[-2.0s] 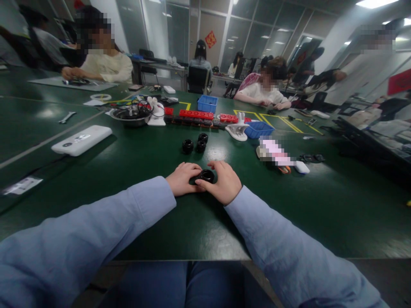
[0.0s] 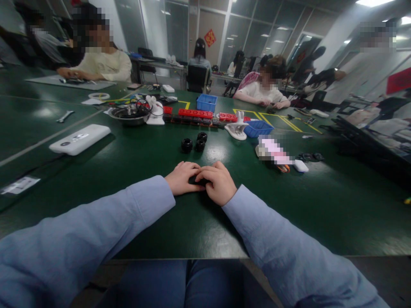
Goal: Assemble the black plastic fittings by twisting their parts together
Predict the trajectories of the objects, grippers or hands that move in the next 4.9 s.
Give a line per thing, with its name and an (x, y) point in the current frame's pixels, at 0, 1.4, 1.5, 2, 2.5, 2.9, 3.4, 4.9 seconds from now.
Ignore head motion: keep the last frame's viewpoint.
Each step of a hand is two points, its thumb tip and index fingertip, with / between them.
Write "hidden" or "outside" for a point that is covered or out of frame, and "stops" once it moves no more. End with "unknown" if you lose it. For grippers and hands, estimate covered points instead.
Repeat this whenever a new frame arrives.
right hand: (210, 183)/(196, 182) (202, 179)/(202, 170) (203, 180)/(201, 172) (212, 184)/(197, 175) (214, 178)/(197, 169) (201, 174)/(206, 167) (202, 180)/(200, 172) (215, 174)/(204, 165)

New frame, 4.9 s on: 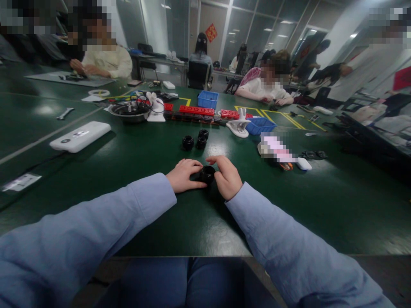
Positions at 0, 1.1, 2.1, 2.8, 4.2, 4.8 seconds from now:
right hand: (217, 172)/(205, 162) (204, 178)/(199, 169) (211, 180)/(199, 176) (208, 177)/(206, 188) (203, 177)/(205, 169) (211, 182)/(201, 173)

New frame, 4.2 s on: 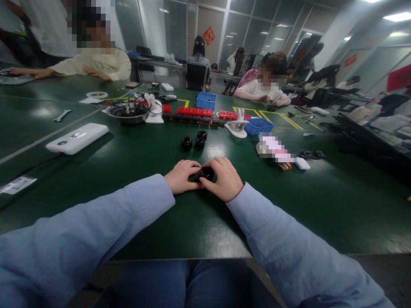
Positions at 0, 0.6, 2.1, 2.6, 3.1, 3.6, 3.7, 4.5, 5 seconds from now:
right hand: (202, 178)/(204, 170) (209, 182)/(200, 173) (199, 176)/(207, 165) (203, 178)/(202, 169) (205, 180)/(199, 171) (214, 182)/(198, 176) (214, 181)/(198, 177) (207, 174)/(205, 169) (200, 174)/(207, 163)

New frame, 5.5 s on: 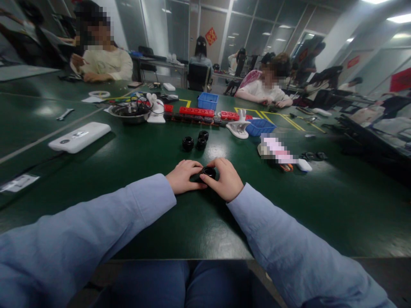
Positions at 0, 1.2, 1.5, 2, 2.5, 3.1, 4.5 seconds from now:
black plastic fitting: (205, 175) (202, 178) (201, 179) (203, 179) (205, 175) (206, 172) (197, 177)
right hand: (202, 176)/(207, 170) (212, 181)/(200, 183) (210, 178)/(203, 188) (213, 174)/(200, 176) (208, 169)/(210, 161) (204, 169)/(209, 167) (206, 176)/(197, 182)

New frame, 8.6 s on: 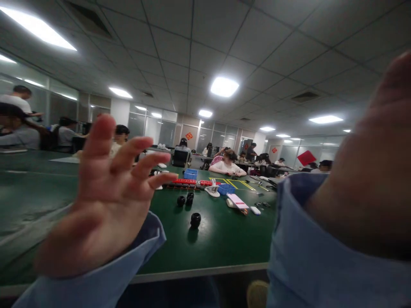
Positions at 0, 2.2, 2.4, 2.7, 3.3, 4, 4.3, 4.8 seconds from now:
black plastic fitting: (195, 221) (195, 221) (195, 221) (194, 221) (191, 219) (186, 223) (187, 222) (189, 221)

